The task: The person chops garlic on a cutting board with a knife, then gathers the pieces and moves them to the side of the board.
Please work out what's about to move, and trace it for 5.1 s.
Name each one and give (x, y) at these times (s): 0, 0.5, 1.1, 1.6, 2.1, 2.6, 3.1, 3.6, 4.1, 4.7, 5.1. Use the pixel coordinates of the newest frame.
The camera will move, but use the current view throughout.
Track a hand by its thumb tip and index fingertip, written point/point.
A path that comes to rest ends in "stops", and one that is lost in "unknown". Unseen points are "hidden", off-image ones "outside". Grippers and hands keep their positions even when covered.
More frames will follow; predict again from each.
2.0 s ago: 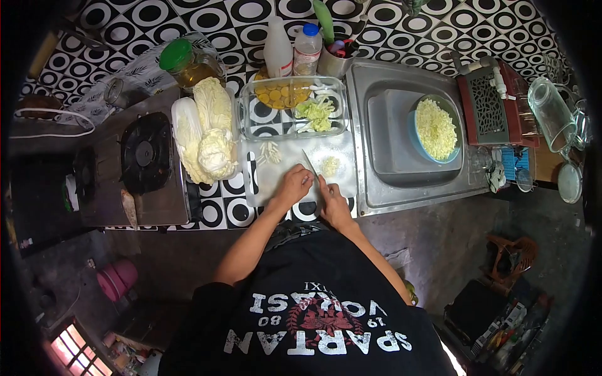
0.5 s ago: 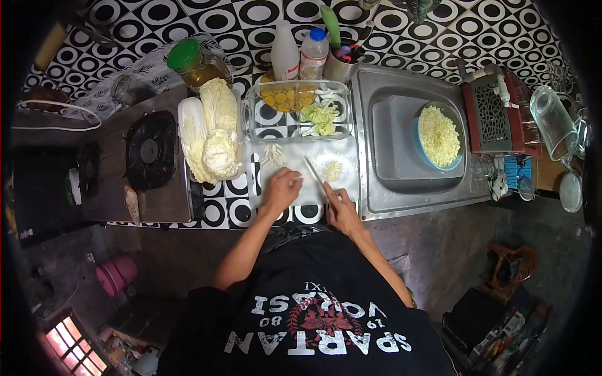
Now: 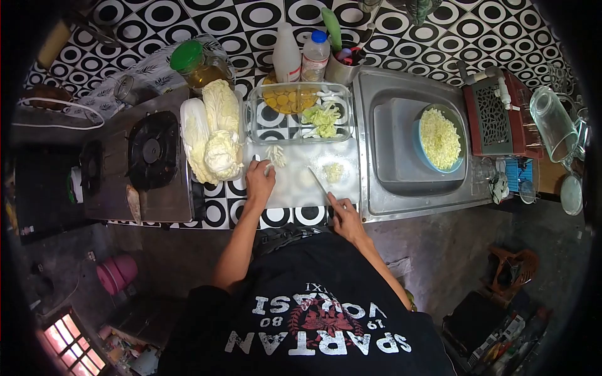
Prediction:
kitchen knife: (321, 184) (329, 180) (325, 180) (322, 178) (324, 175) (322, 176) (321, 176) (318, 172) (315, 167) stops
left hand: (272, 168)/(268, 160) (265, 170)/(263, 166) (263, 170)/(263, 169) (268, 171)/(265, 168) (317, 182)/(318, 178) (315, 182)/(318, 179) (315, 181)/(316, 179) stops
right hand: (338, 218)/(331, 193) (340, 215)/(337, 189) (339, 216)/(333, 191) (336, 215)/(330, 190) (337, 211)/(332, 185) (334, 212)/(330, 187) (335, 213)/(329, 186) (330, 210)/(325, 180) (325, 201)/(321, 171) (324, 204)/(321, 173) (322, 205)/(319, 174)

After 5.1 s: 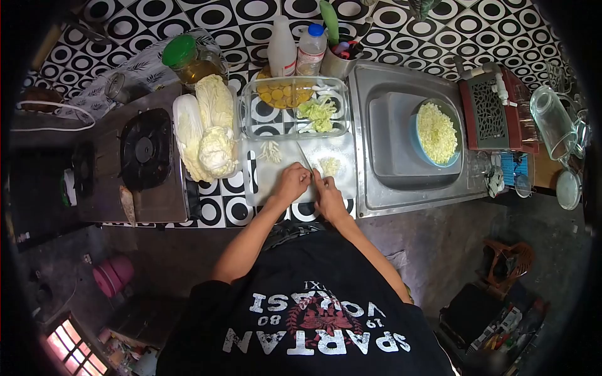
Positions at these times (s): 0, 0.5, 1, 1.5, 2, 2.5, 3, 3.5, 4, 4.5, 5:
kitchen knife: (309, 163) (310, 166) (311, 177) (319, 181) (326, 179) (322, 173) (316, 173) (314, 171) (313, 169) (310, 165) (309, 165)
left hand: (308, 177)/(309, 176) (308, 178)/(308, 177) (292, 175)/(291, 167) (266, 168)/(260, 159) (264, 165)/(261, 164) (310, 180)/(308, 177) stops
right hand: (319, 201)/(316, 170) (320, 204)/(317, 174) (331, 209)/(322, 184) (335, 216)/(328, 193) (338, 213)/(335, 188) (334, 209)/(330, 184) (330, 208)/(325, 183) (325, 210)/(321, 180) (325, 207)/(320, 177) (322, 205)/(317, 172) (320, 204)/(317, 171)

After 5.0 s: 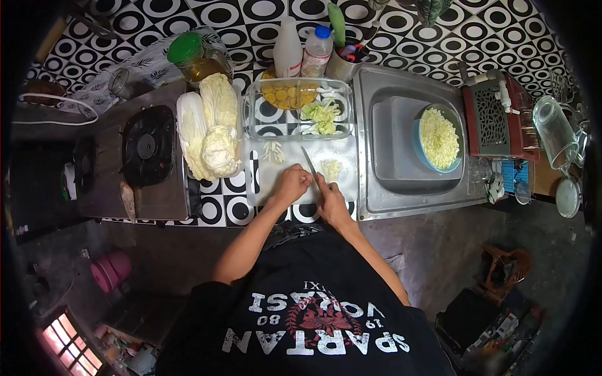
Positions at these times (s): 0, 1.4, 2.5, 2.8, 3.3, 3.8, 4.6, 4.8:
kitchen knife: (311, 166) (322, 183) (323, 174) (324, 174) (317, 165) (313, 162) (317, 166) (316, 170)
left hand: (309, 181)/(310, 179) (275, 171)/(276, 161) (303, 175)/(302, 173) (315, 181)/(315, 180) stops
right hand: (322, 206)/(319, 172) (337, 217)/(330, 193) (334, 209)/(332, 183) (334, 210)/(333, 184) (327, 204)/(324, 173) (322, 202)/(322, 170) (324, 206)/(323, 173) (323, 209)/(323, 179)

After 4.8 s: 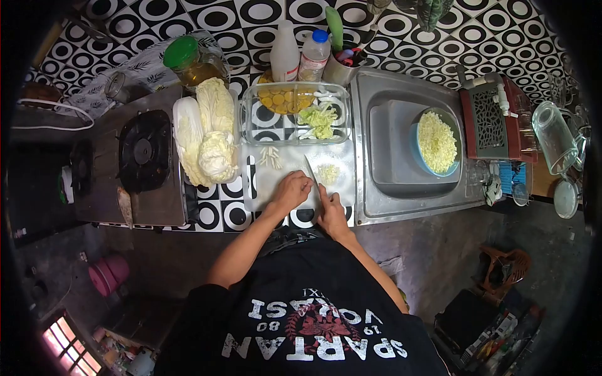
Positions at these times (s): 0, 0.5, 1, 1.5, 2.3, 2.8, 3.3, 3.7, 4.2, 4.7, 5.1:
left hand: (310, 185)/(310, 183) (310, 186)/(311, 183) (309, 185)/(309, 184) (307, 187)/(308, 185) (279, 166)/(273, 165) (269, 162)/(267, 156) (309, 184)/(309, 179) (308, 186)/(308, 184) stops
right hand: (321, 214)/(320, 184) (322, 215)/(322, 184) (321, 210)/(320, 178) (321, 204)/(316, 173) (331, 219)/(326, 194) (333, 215)/(330, 190) (329, 213)/(328, 191) (323, 211)/(319, 183) (322, 216)/(318, 187) (321, 213)/(318, 184) (319, 209)/(315, 180)

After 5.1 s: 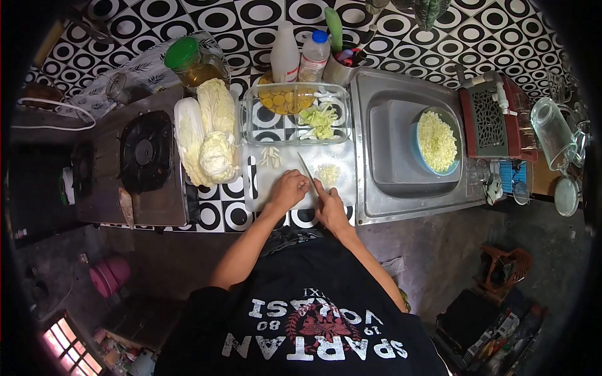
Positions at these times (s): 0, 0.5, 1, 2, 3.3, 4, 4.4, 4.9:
kitchen knife: (309, 172) (308, 172) (308, 172) (315, 170) (317, 189) (318, 186) (319, 186) (314, 188)
left hand: (307, 184)/(306, 184) (306, 184)/(305, 183) (305, 184)/(305, 185) (306, 185)/(306, 184) (277, 170)/(273, 161) (293, 184)/(294, 176) (300, 188)/(298, 179) (296, 190)/(294, 188)
right hand: (320, 208)/(316, 179) (319, 208)/(315, 178) (318, 209)/(314, 178) (324, 203)/(322, 178) (332, 221)/(327, 199) (331, 218)/(327, 196) (332, 218)/(328, 196) (330, 220)/(323, 198)

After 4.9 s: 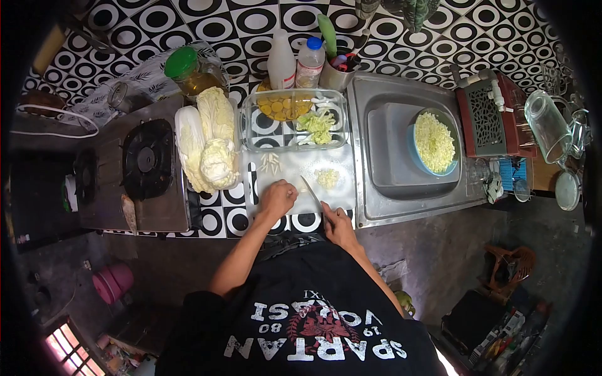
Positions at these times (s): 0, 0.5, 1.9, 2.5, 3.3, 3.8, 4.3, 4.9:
kitchen knife: (313, 193) (319, 191) (318, 189) (316, 181) (313, 182) (310, 177) (306, 172) (305, 172)
left hand: (295, 195)/(294, 193) (278, 180)/(277, 174) (309, 188)/(309, 186) stops
right hand: (330, 224)/(323, 202) (333, 223)/(328, 201) (330, 224)/(326, 198) (329, 215)/(325, 189) (324, 221)/(321, 191) (321, 215)/(319, 183) (316, 208)/(313, 177) (316, 209)/(313, 178)

